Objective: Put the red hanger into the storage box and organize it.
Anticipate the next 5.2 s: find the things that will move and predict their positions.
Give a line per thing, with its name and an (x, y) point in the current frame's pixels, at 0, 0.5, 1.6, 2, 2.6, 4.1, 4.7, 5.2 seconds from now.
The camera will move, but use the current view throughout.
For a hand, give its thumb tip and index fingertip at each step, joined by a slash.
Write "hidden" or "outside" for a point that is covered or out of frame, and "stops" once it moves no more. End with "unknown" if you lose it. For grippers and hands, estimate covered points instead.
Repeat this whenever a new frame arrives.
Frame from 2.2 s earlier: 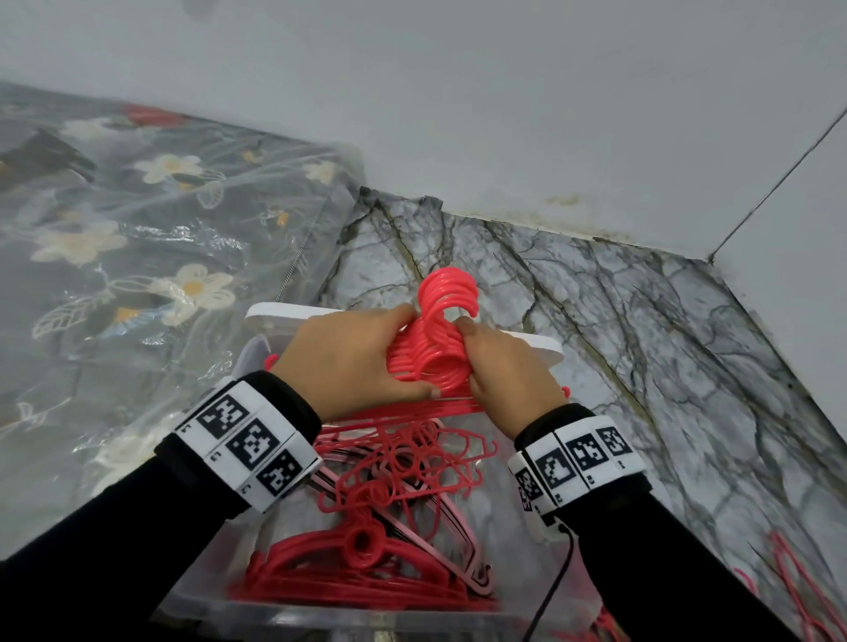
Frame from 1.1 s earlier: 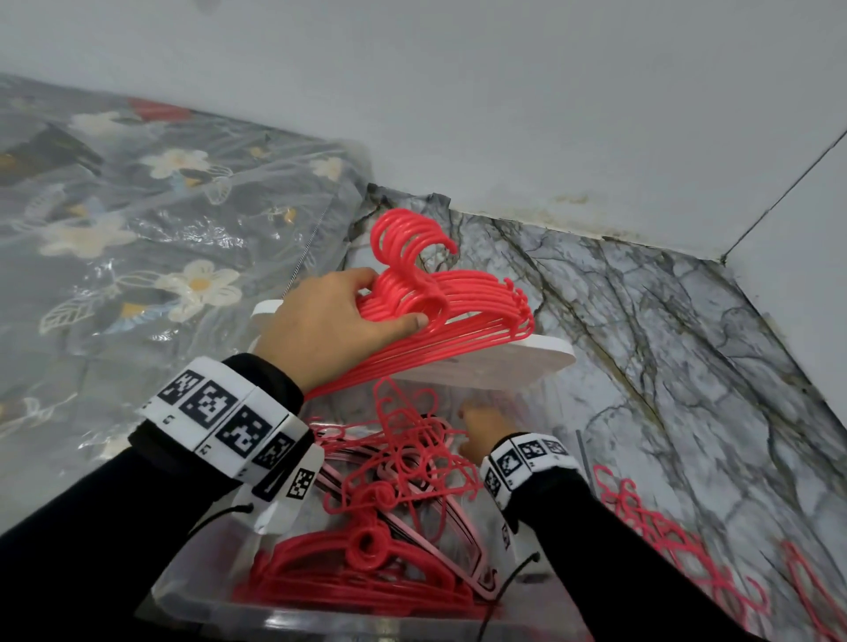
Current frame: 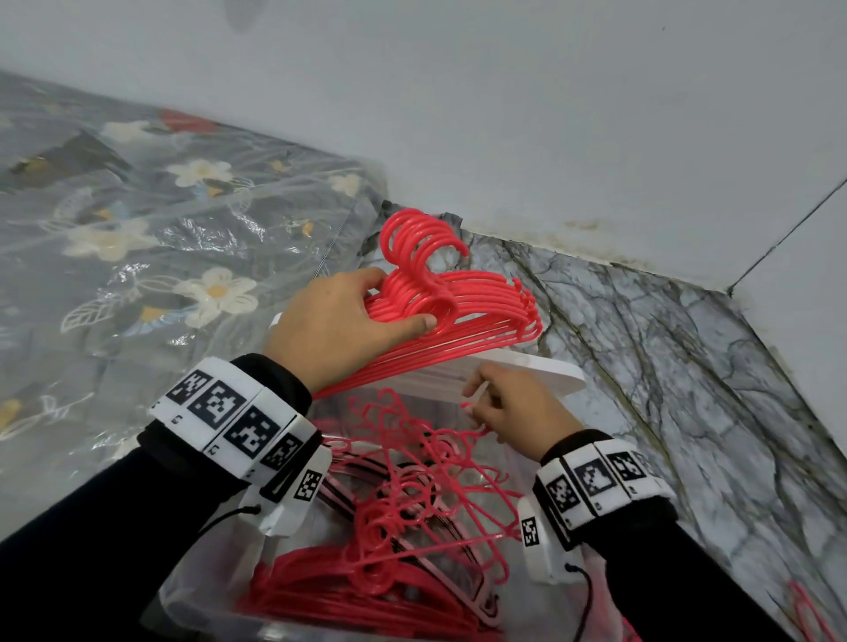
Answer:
bunch of red hangers: (423, 314) (428, 322) (408, 311) (409, 301) (410, 295) (410, 279) (422, 295) (440, 344)
red plastic hanger: (443, 463) (432, 480) (467, 433) (481, 415) (471, 487) (565, 390) (548, 417) (474, 381)
left hand: (436, 314)/(397, 307) (442, 324)/(402, 315) (425, 312)/(386, 301) (426, 314)/(386, 294) (422, 304)/(380, 296) (420, 290)/(382, 277) (433, 303)/(392, 291) (470, 377)/(419, 332)
right hand: (470, 407)/(467, 400) (454, 434)/(447, 432) (503, 370)/(488, 372) (526, 352)/(518, 358) (509, 429)/(494, 422) (509, 391)/(510, 380) (490, 413)/(484, 405) (488, 331)/(498, 324)

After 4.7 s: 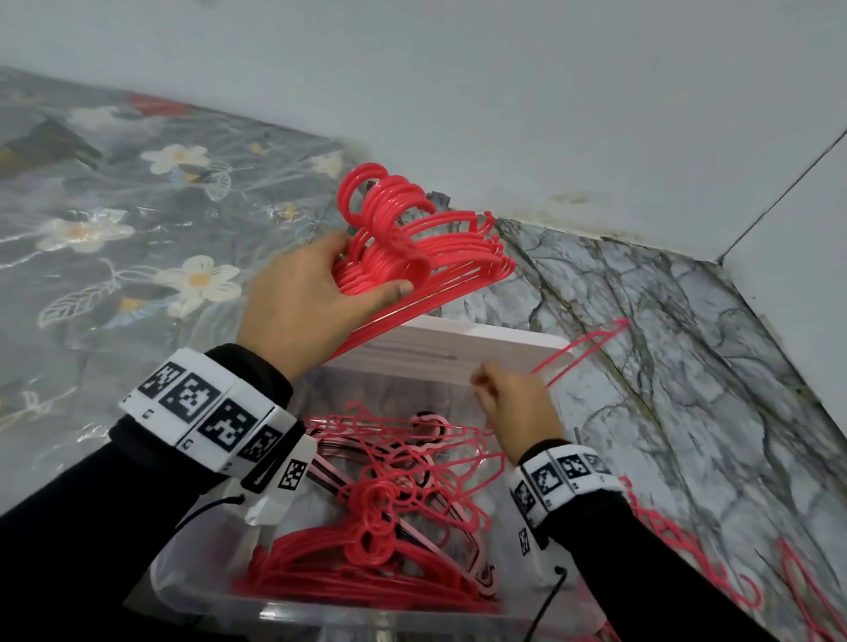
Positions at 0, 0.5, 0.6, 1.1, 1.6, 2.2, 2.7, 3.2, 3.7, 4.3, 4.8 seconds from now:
bunch of red hangers: (400, 270) (420, 320) (425, 334) (422, 327) (419, 309) (413, 294) (408, 290) (411, 295) (408, 297) (408, 298) (399, 287)
red plastic hanger: (536, 390) (455, 355) (456, 367) hidden hidden hidden hidden hidden hidden hidden hidden
red plastic hanger: hidden hidden hidden hidden hidden hidden hidden (431, 465) (431, 464) (432, 470) (444, 419)
left hand: (411, 278)/(369, 268) (450, 351)/(401, 309) (460, 356)/(411, 325) (436, 343)/(402, 306) (438, 320)/(395, 294) (427, 303)/(384, 288) (423, 300)/(381, 279) (425, 306)/(385, 282) (425, 308)/(382, 287) (425, 309)/(384, 285) (417, 298)/(373, 274)
right hand: (478, 389)/(472, 382) (468, 304)/(477, 296) (471, 301)/(479, 294) (551, 286)/(552, 290) (444, 458)/(432, 438) (446, 439)/(440, 438) (446, 428)/(441, 431) (414, 509)/(418, 472) (406, 499)/(397, 476) (438, 500)/(434, 496) (432, 401)/(431, 395)

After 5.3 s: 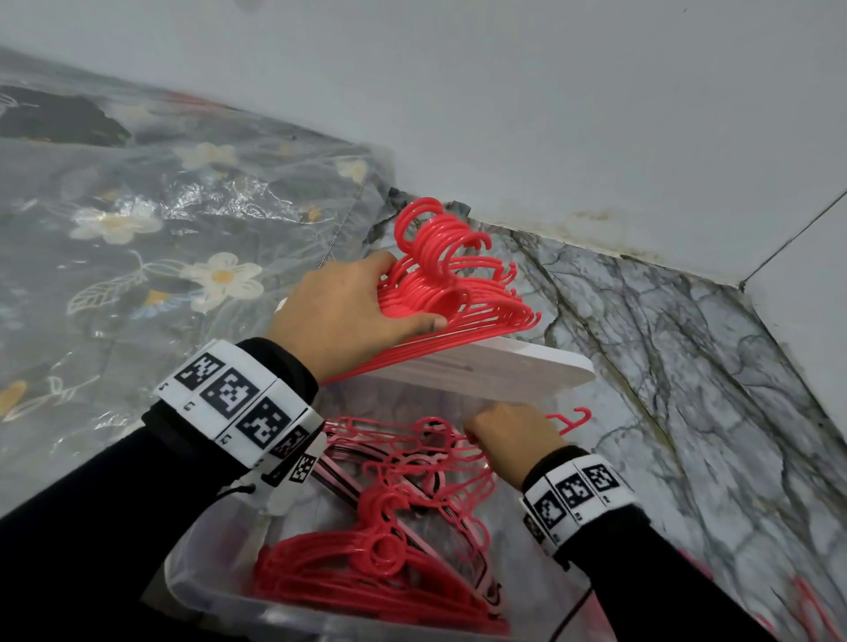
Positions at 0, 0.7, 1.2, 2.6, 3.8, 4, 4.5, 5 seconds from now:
bunch of red hangers: (434, 303) (419, 272) (419, 273) (439, 314) (442, 299) (438, 298) (438, 292) (433, 291)
red plastic hanger: (487, 443) (490, 375) (411, 443) hidden hidden hidden hidden hidden
red plastic hanger: hidden hidden hidden hidden (426, 476) (444, 468) (456, 471) (469, 445)
left hand: (450, 320)/(405, 286) (431, 288)/(386, 265) (431, 288)/(385, 268) (457, 351)/(421, 286) (455, 330)/(421, 271) (451, 330)/(417, 269) (451, 325)/(412, 264) (447, 325)/(409, 271)
right hand: (482, 430)/(471, 431) (510, 384)/(503, 382) (407, 414)/(400, 407) (492, 421)/(486, 420) (452, 496)/(453, 496) (458, 493)/(449, 483) (459, 497)/(450, 491) (469, 470)/(462, 470)

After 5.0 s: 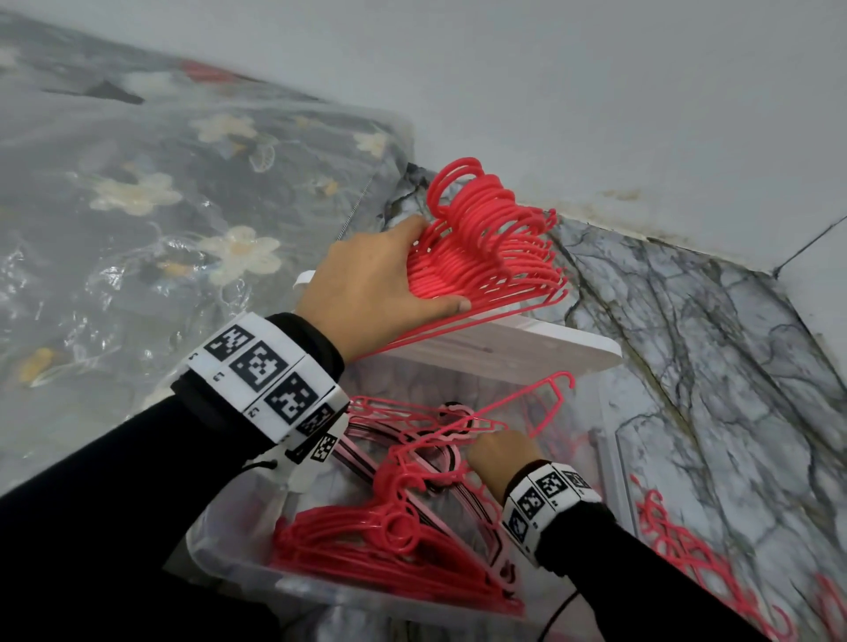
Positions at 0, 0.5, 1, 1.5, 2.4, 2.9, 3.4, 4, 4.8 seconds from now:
bunch of red hangers: (461, 265) (461, 263) (461, 255) (451, 244) (447, 247) (457, 293) (459, 319) (436, 309) (437, 311)
red plastic hanger: (487, 426) (491, 422) (471, 420) (467, 420) (467, 375) (465, 367) (472, 361) hidden hidden
red plastic hanger: hidden hidden hidden hidden (489, 438) (513, 472) (517, 472) (498, 451) (496, 459)
left hand: (475, 300)/(435, 243) (475, 300)/(436, 240) (476, 290)/(433, 236) (459, 279)/(425, 224) (456, 279)/(423, 227) (480, 342)/(431, 274) (483, 378)/(444, 296) (408, 341)/(403, 283) (427, 354)/(400, 274)
right hand: (487, 452)/(480, 451) (511, 443)/(496, 437) (507, 407)/(505, 397) (472, 397)/(458, 384) (508, 340)/(511, 340) (479, 341)/(484, 340) (489, 334)/(500, 334) (510, 404)/(514, 385) (522, 393)/(526, 388)

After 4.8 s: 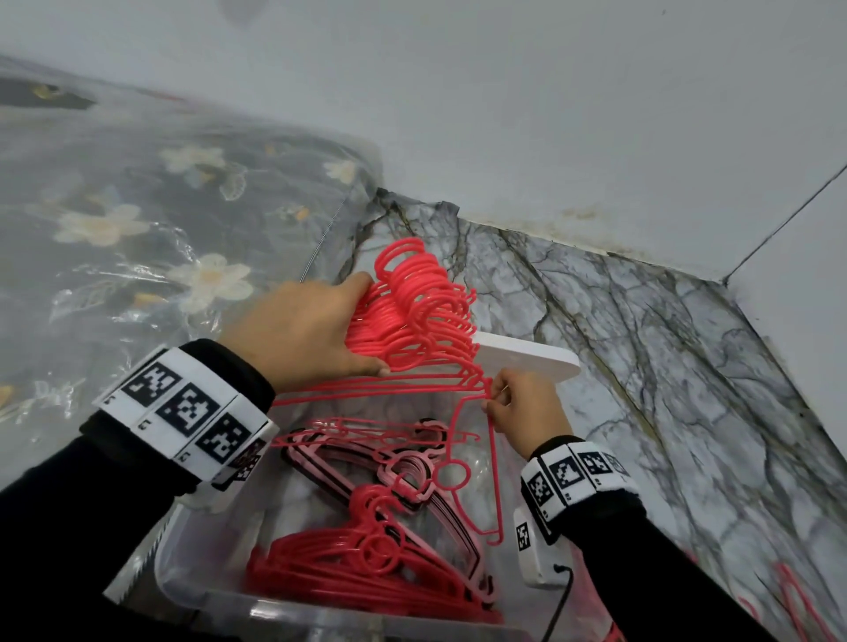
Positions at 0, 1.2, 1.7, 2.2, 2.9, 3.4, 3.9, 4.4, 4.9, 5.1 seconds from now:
bunch of red hangers: (400, 331) (390, 295) (383, 273) (390, 285) (399, 294) (387, 277) (406, 285) (427, 295) (448, 361) (446, 369)
red plastic hanger: (466, 470) hidden (469, 472) hidden hidden (478, 456) (467, 330) (456, 327) hidden hidden
left hand: (392, 372)/(364, 297) (373, 324)/(351, 289) (378, 321)/(346, 257) (396, 331)/(356, 265) (405, 334)/(365, 271) (392, 317)/(349, 264) (421, 326)/(383, 266) (438, 346)/(405, 279) (434, 396)/(433, 348) (434, 405)/(428, 362)
right hand: (488, 404)/(491, 400) (413, 461)/(399, 454) (464, 399)/(456, 397) (405, 450)/(390, 439) (386, 471)/(370, 464) (482, 375)/(474, 372) (569, 306)/(574, 300) (532, 330)/(527, 327) (496, 374)/(484, 309) (482, 363)/(464, 342)

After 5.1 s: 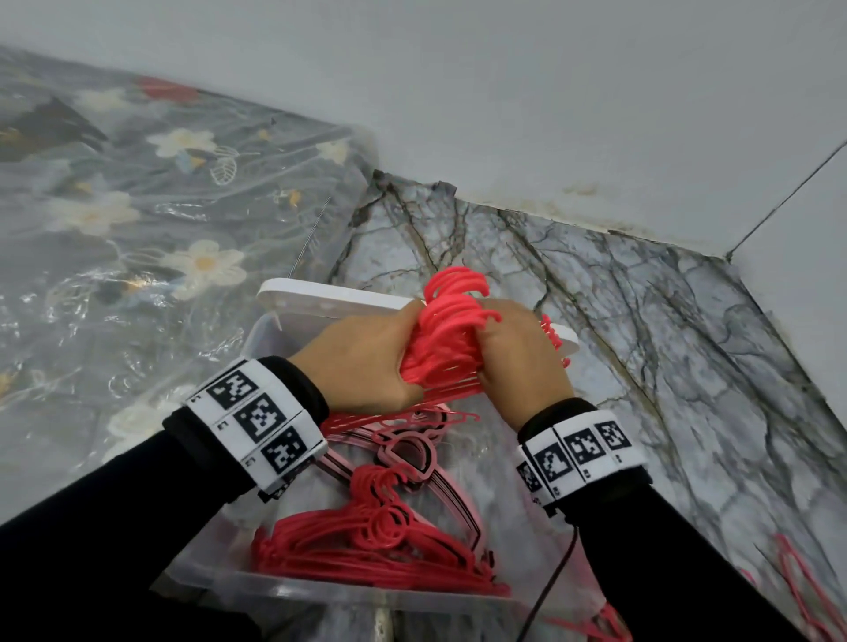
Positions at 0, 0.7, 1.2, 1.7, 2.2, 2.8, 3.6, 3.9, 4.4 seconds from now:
bunch of red hangers: (439, 347) (392, 315) (405, 309) (422, 303) (423, 304) (418, 295) (391, 262) (376, 267) (380, 261)
red plastic hanger: hidden hidden hidden hidden hidden hidden (407, 456) (426, 436) (429, 393)
red plastic hanger: hidden hidden hidden hidden hidden hidden (338, 449) (328, 465) (328, 465)
left hand: (427, 383)/(421, 341) (342, 308)/(343, 289) (354, 309)/(353, 298) (377, 305)/(373, 296) (379, 305)/(373, 300) (378, 294)/(368, 283) (363, 277)/(340, 258) (374, 306)/(325, 259) (385, 298)/(327, 253)
right hand: (477, 340)/(458, 320) (477, 378)/(489, 364) (473, 492)/(477, 495) (432, 559)/(439, 544) (408, 546)/(424, 541) (428, 539)/(436, 537) (443, 451)/(430, 457) (467, 429)/(460, 432) (436, 398)/(433, 384)

